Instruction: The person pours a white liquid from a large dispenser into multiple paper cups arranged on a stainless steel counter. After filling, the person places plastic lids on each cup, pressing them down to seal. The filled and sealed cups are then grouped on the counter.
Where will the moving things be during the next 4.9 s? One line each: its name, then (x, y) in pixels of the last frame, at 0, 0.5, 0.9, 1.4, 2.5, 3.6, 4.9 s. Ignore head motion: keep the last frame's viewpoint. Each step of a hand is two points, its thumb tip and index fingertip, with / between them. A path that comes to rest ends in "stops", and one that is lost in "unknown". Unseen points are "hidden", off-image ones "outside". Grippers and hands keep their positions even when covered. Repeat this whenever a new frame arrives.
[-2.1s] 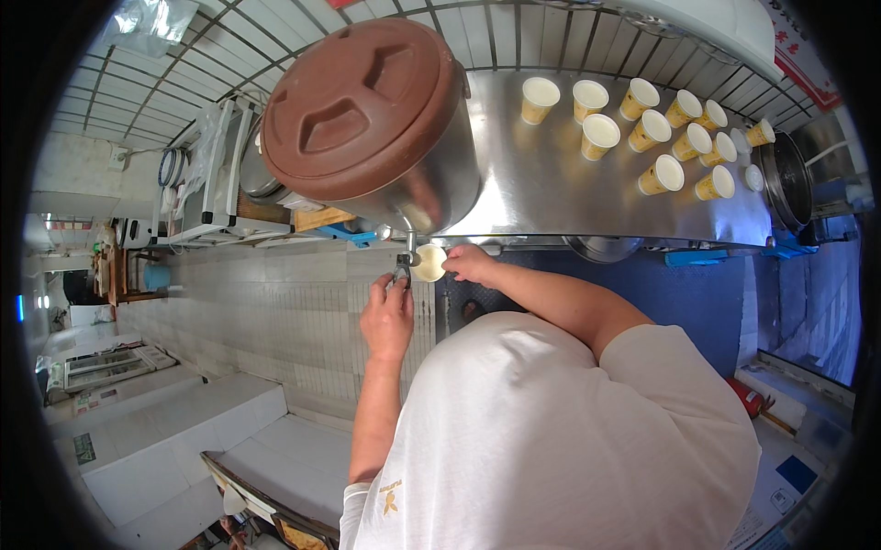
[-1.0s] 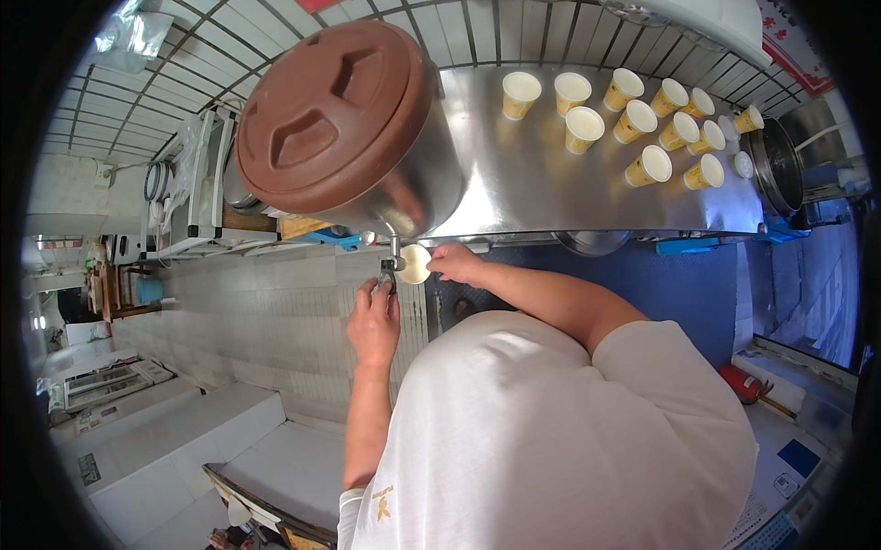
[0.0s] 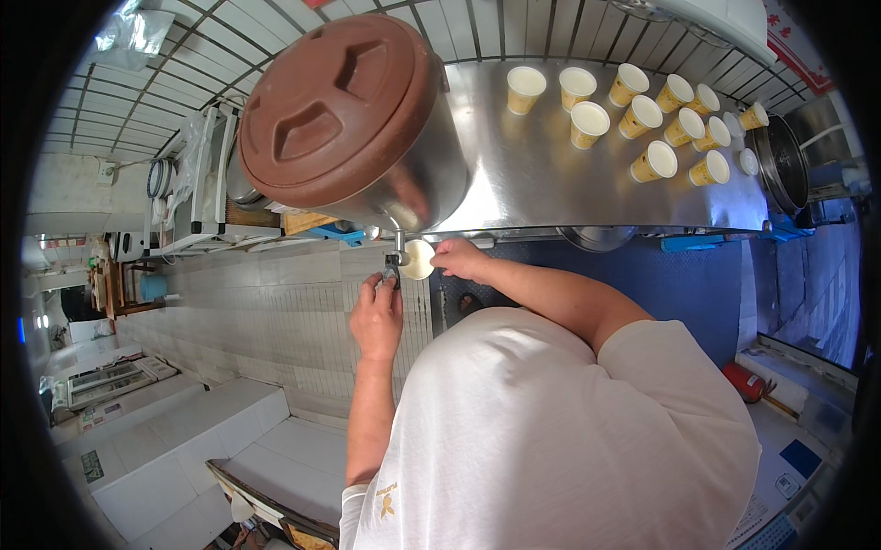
yellow paper cup: (417, 258) (418, 261) (417, 264) (476, 256) (540, 134) stops
large steel drink dispenser: (372, 148) (372, 148) (372, 148) (372, 148) (372, 148) (292, 202) (343, 149)
round brown dispenser lid: (336, 109) (336, 109) (336, 109) (336, 109) (336, 109) (361, 86) (477, 95)
dispenser tap handle: (391, 271) (389, 268) (388, 258) (386, 262) (386, 262) (277, 297) (301, 245)
clear plastic bag: hidden hidden hidden hidden hidden (175, 185) (221, 229)
left hand: (396, 291)/(392, 281) (393, 288)/(389, 277) (383, 269)/(377, 252) (366, 324)/(359, 316) (403, 356)/(397, 353) (259, 331)/(259, 330) (229, 265)/(227, 262)
right hand: (429, 262)/(433, 264) (430, 263)/(434, 265) (430, 267)/(437, 268) (492, 258)/(492, 260) (504, 127)/(484, 150) outside (465, 11)/(495, 13)

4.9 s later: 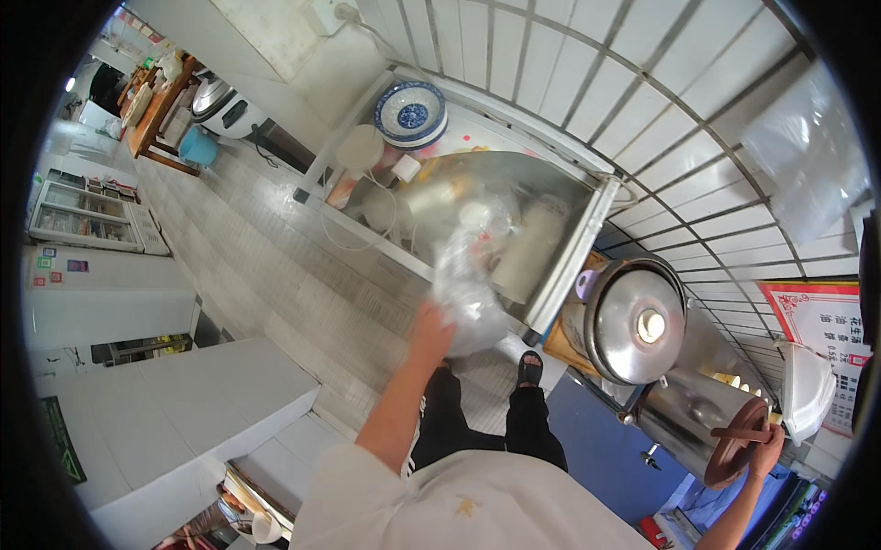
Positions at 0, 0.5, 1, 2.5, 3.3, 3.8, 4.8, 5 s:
large steel drink dispenser: (699, 419) (705, 431) (713, 439) (749, 360) (498, 241) (528, 236) (512, 233) (512, 233)
round brown dispenser lid: (739, 441) (755, 457) (756, 464) hidden (530, 212) (537, 213) stops
dispenser tap handle: (648, 456) (651, 461) hidden outside (397, 342) (429, 331) (451, 323) (451, 323)
clear plastic bag: (471, 282) (469, 225) (469, 225) (469, 225) hidden hidden hidden hidden
left hand: (446, 323)/(434, 310) (385, 231)/(378, 222) (397, 234)/(377, 219) (356, 379)/(355, 378) (329, 393)/(334, 396) (326, 324)/(330, 318) (512, 234)/(590, 168) (539, 233)/(594, 153)
right hand: (768, 424)/(769, 429) (784, 437)/(785, 434) (782, 453)/(789, 444) unknown

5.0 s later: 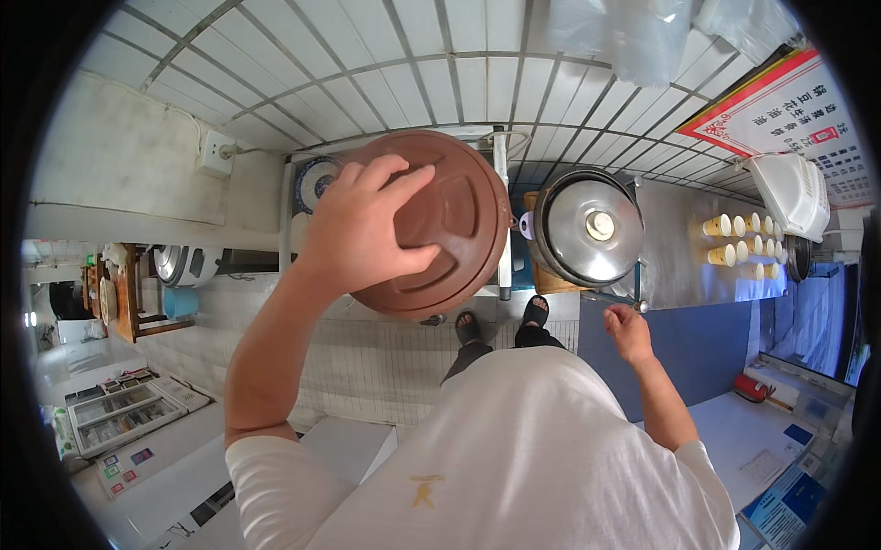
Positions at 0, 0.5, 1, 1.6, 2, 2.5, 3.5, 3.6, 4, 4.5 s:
round brown dispenser lid: (417, 223) (408, 206) (417, 225) (421, 229) (409, 213) (412, 218) (431, 218) stops
left hand: (420, 241)/(421, 168) (413, 205)/(387, 134) (406, 244)/(433, 177) (398, 235)/(420, 166) (417, 194)/(391, 135) (397, 200)/(406, 156) (538, 363)/(529, 350) (555, 376)/(546, 368) (633, 321)/(627, 309) (705, 364)/(701, 358)
right hand: (607, 314)/(609, 315) (587, 322)/(591, 318) (581, 371)/(584, 370) (592, 396)/(594, 393) (610, 424)/(611, 424) (592, 423)/(594, 420) (649, 422)/(647, 419) (656, 419)/(653, 417) (660, 416)/(652, 426) (702, 394)/(697, 393)

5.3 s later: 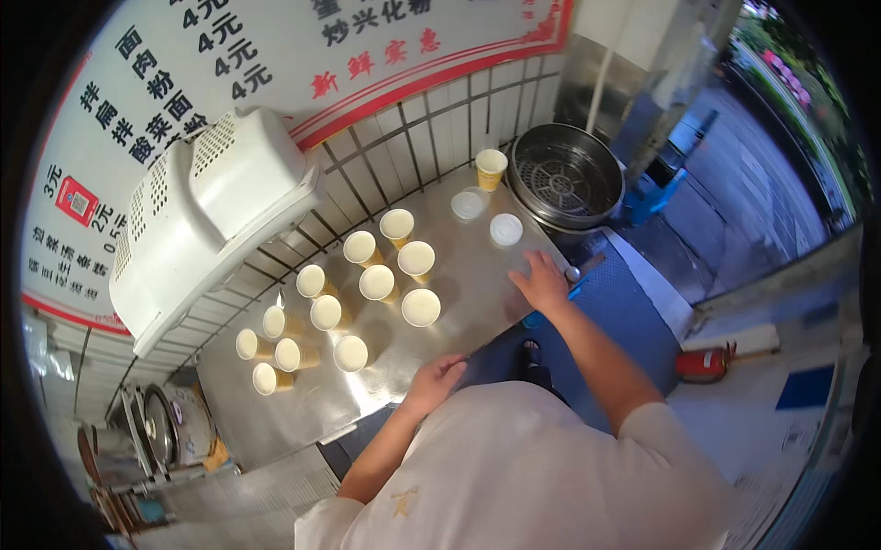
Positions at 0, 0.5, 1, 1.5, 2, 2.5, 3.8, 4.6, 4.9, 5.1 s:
stack of clear plastic lids: (505, 230) (501, 248) (507, 294) (514, 288) (524, 273) (516, 259) (503, 302) (497, 306) (499, 307) (503, 313)
left hand: (463, 366)/(463, 359) (497, 312)/(498, 316) (499, 283)/(499, 283) (501, 278)/(502, 279) (512, 267)/(517, 266) (504, 254)/(489, 258) (516, 310)/(498, 294) (507, 323)/(487, 302) (495, 322)/(499, 312) (484, 332)/(491, 329)
right hand: (513, 278)/(526, 256) (502, 263)/(495, 229) (520, 304)/(511, 284) (517, 295)/(518, 295) (534, 273)/(532, 277) (543, 270)/(546, 265) (502, 293)/(505, 305) (499, 305)/(503, 312) (504, 322)/(509, 324) (507, 317)/(511, 321)

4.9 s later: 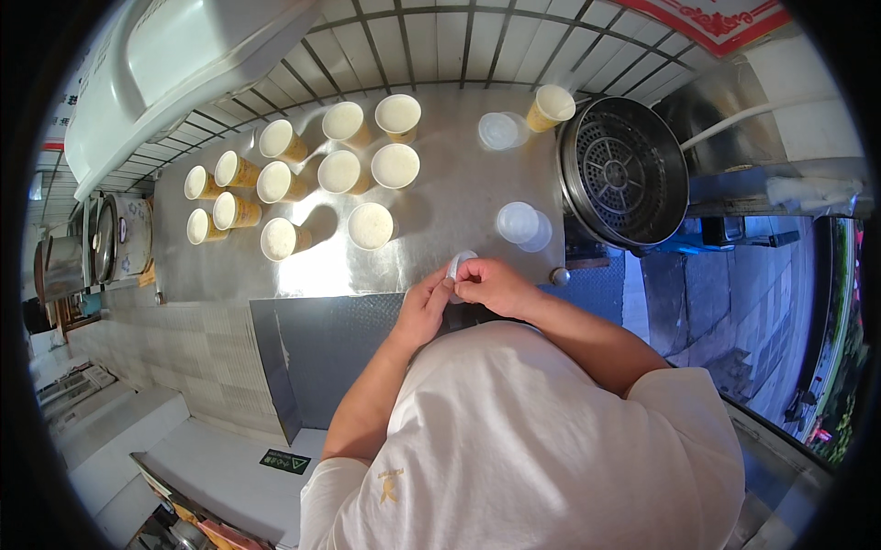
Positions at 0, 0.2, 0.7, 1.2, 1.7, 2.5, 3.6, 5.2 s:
yellow paper cup: (395, 166) (395, 166) (395, 166) (395, 166) (396, 169) (457, 198) (460, 202) (458, 120)
stack of clear plastic lids: (460, 268) (461, 275) (438, 257) (440, 259) (440, 259) (440, 259) hidden (442, 254)
clear plastic lid: hidden (448, 278) (389, 327) (419, 329) (404, 341) (447, 183) (454, 197) (459, 113)
left hand: (447, 280)/(459, 270) (433, 278)/(444, 278) (370, 323)/(374, 326) (406, 317)/(416, 325) (396, 345)/(404, 346) (442, 201)/(443, 179) (473, 210)/(470, 177) (435, 295)/(440, 281)
right hand: (456, 287)/(460, 291) (462, 281)/(466, 287) (450, 279)/(450, 273) (429, 216)/(441, 192) (398, 198)/(404, 153) (446, 221)/(447, 187) (450, 213)/(447, 185) (461, 250)/(461, 255)

